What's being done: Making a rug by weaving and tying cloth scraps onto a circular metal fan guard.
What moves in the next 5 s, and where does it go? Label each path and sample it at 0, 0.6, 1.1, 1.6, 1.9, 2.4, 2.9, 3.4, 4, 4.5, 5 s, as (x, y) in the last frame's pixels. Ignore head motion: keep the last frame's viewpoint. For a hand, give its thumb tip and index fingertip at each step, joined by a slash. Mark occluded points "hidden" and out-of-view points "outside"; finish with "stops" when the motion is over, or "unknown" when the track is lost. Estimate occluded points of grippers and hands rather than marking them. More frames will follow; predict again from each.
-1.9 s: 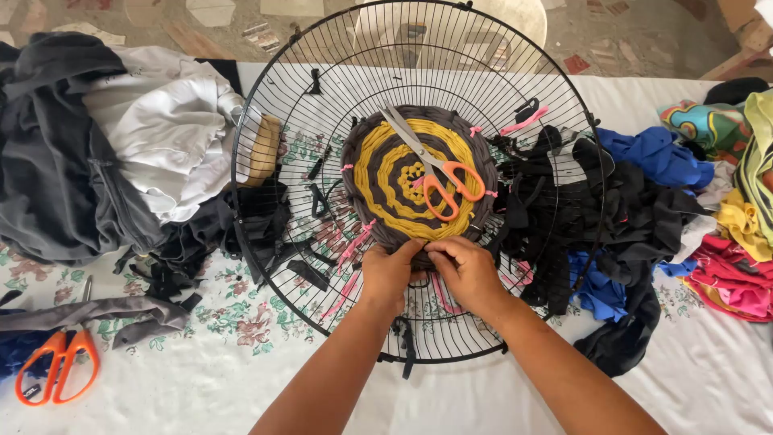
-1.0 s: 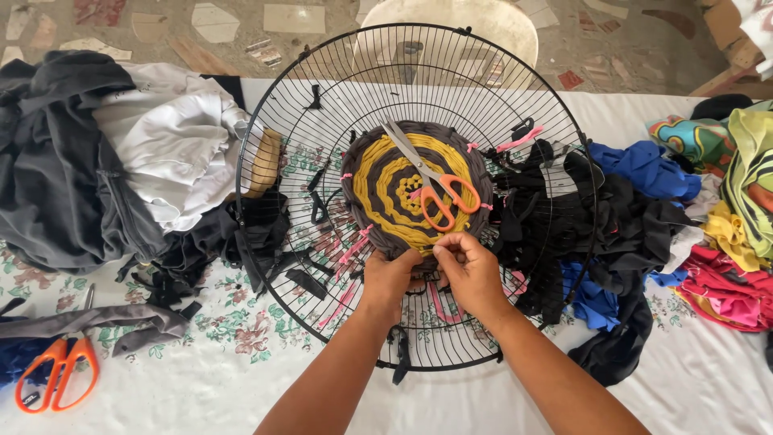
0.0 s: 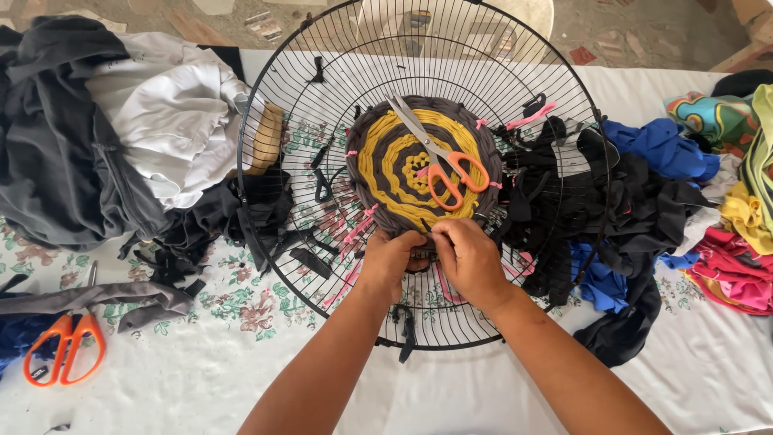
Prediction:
left hand: (420, 235)/(419, 225) (411, 246)/(410, 224) (413, 245)/(414, 221) (413, 246)/(416, 224) (414, 245)/(421, 241) (411, 254)/(410, 261) (414, 252)/(411, 259) (434, 263)/(401, 263) (422, 258)/(418, 258) (423, 249)/(409, 246) (416, 252)/(428, 240)
right hand: (437, 235)/(438, 227) (435, 247)/(427, 233) (421, 266)/(427, 237) (430, 255)/(426, 234) (429, 254)/(425, 232) (432, 253)/(424, 227) (426, 263)/(424, 255) (442, 264)/(441, 256) (435, 259)/(441, 253) (431, 272)/(424, 260) (444, 279)/(438, 268)

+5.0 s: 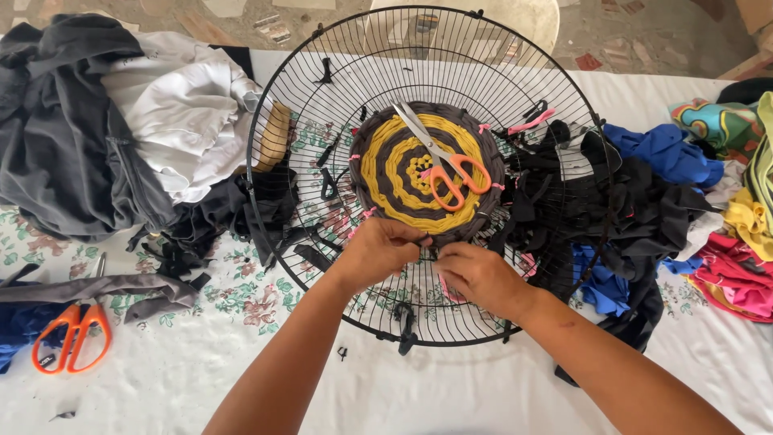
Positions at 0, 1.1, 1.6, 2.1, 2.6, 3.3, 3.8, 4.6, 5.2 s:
thin black cloth strip: (430, 249) (426, 241) (423, 241) (424, 246) (423, 244) (441, 249) (456, 245) (433, 246) (438, 250)
left hand: (416, 250)/(428, 239) (418, 239)/(413, 229) (416, 242)/(415, 235) (420, 249)/(417, 246) (418, 249)/(414, 245) (424, 249)/(420, 246) (426, 247)/(423, 242) (411, 262)/(420, 261) (428, 261)/(431, 259)
right hand: (444, 278)/(438, 266) (435, 242)/(434, 243) (428, 241)/(430, 244) (430, 241)/(431, 247) (426, 247)/(425, 249) (455, 258)/(461, 259) (479, 244)/(486, 244) (441, 255)/(438, 244) (449, 256)/(437, 243)

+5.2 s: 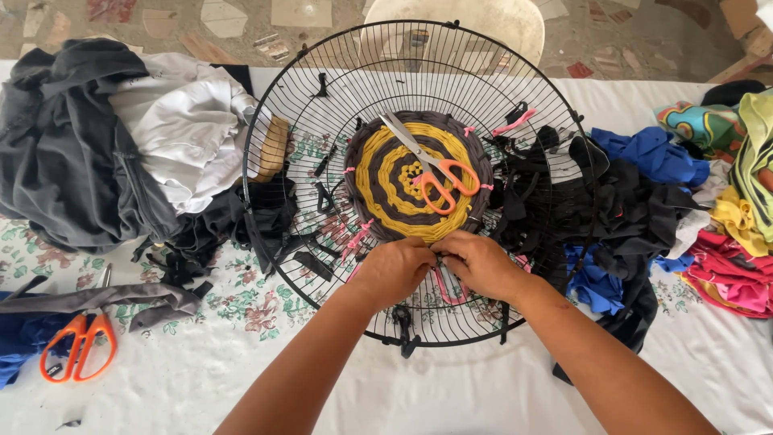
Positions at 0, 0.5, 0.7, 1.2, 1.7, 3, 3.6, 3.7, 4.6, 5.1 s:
thin black cloth strip: (437, 256) (435, 260) (445, 259) (443, 258) (437, 260) (443, 228) (434, 229) (434, 229) (445, 256) (449, 252)
left hand: (427, 268)/(430, 265) (430, 270)/(432, 263) (439, 266)/(441, 256) (449, 243)/(428, 271) (431, 251)/(420, 251) (451, 249)/(435, 242) (428, 229)/(435, 231) (430, 231)/(438, 234) (432, 274)/(437, 272) (425, 266)/(447, 241)
right hand: (448, 262)/(436, 249) (441, 274)/(442, 255) (447, 272)/(437, 255) (446, 276)/(442, 266) (445, 283)/(436, 275) (447, 227)/(440, 229) (438, 239)/(438, 225) (441, 238)/(441, 229) (452, 255)/(453, 249) (455, 258)/(452, 251)

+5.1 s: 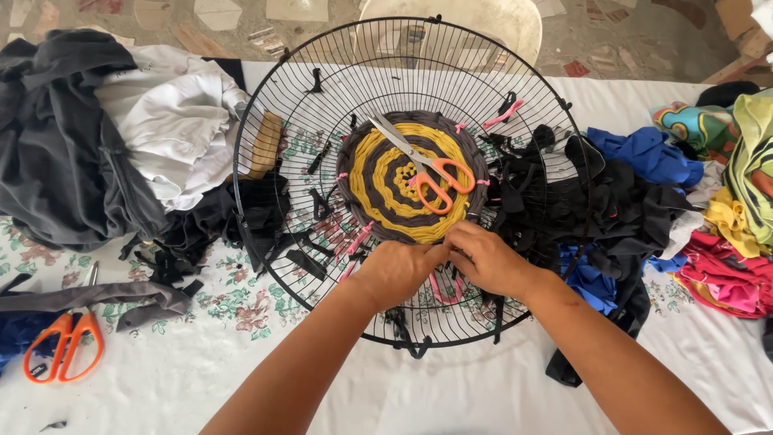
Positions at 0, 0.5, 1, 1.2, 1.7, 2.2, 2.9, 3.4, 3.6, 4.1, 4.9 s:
thin black cloth strip: (446, 251) (443, 256) (436, 254) (434, 253) (431, 249) (435, 251) (429, 241) (431, 235) (430, 236) (433, 236) (423, 254)
left hand: (421, 265)/(444, 240) (426, 271)/(432, 270) (439, 265)/(433, 253) (435, 260)/(430, 254) (431, 253)/(420, 250) (422, 264)/(427, 256) (423, 266)/(429, 255) (430, 268)/(429, 254) (431, 270)/(429, 259) (422, 259)/(420, 231) (419, 255)/(410, 238)
right hand: (452, 257)/(449, 250) (455, 260)/(452, 254) (442, 266)/(444, 262) (441, 264)/(441, 257) (441, 263)/(441, 254) (450, 265)/(436, 254) (430, 239)/(425, 232) (435, 232)/(429, 230) (434, 232)/(429, 231) (429, 252)/(427, 218) (427, 265)/(431, 259)

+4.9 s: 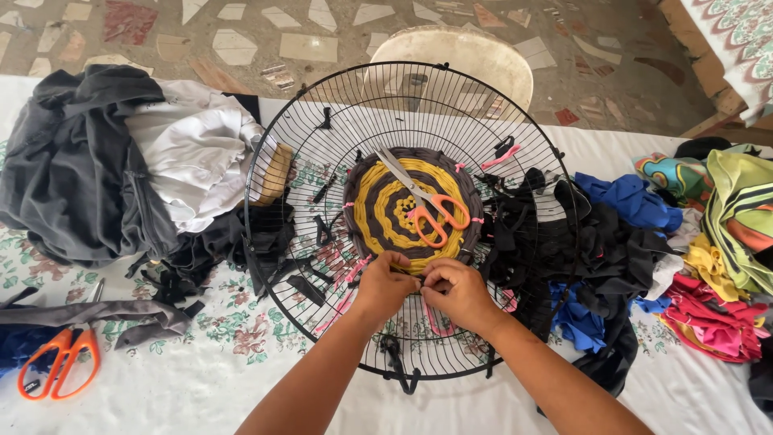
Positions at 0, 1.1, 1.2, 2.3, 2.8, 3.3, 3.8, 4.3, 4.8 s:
thin black cloth strip: (420, 282) (431, 293) (432, 293) (417, 294) (425, 294) (427, 293) (425, 289) (429, 290) (431, 294)
left hand: (417, 282)/(408, 265) (418, 288)/(410, 276) (418, 288)/(411, 278) (411, 305)/(400, 293) (406, 301)/(406, 296) (410, 306)/(412, 299) (406, 291)/(409, 285) (407, 295)/(412, 286) (404, 303)/(415, 293)
right hand: (424, 293)/(429, 287) (446, 303)/(450, 301) (449, 302)/(452, 299) (425, 303)/(437, 303) (429, 303)/(435, 303) (432, 296)/(429, 297) (437, 291)/(430, 291) (437, 296)/(432, 287) (443, 298)/(437, 292)

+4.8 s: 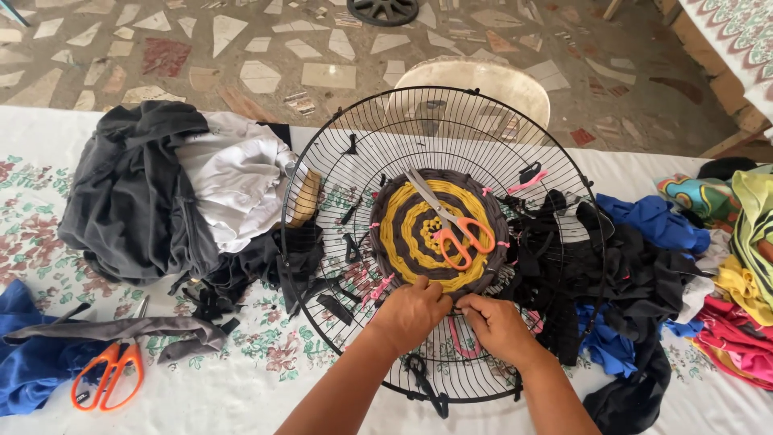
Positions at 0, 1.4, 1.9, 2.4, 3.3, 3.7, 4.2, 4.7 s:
scissors with light orange handles: (448, 217) (443, 219) (482, 231) (533, 290) (498, 315) (494, 317) (513, 293) (528, 301)
thin black cloth strip: (454, 307) (436, 302) (438, 300) (428, 306) (442, 315) (443, 316) (432, 302) (445, 302)
left hand: (429, 316)/(438, 306) (430, 305)/(423, 306) (434, 300)/(429, 301) (424, 306)/(421, 305) (439, 319)/(432, 325) (438, 324)/(429, 328) (415, 318)/(419, 314) (447, 300)/(450, 307)
right hand: (467, 311)/(460, 305) (457, 244)/(457, 220) (484, 242)/(498, 231) (549, 300)/(521, 294) (510, 324)/(488, 322) (504, 325)/(488, 329) (531, 313)/(507, 308) (547, 325)/(509, 308)

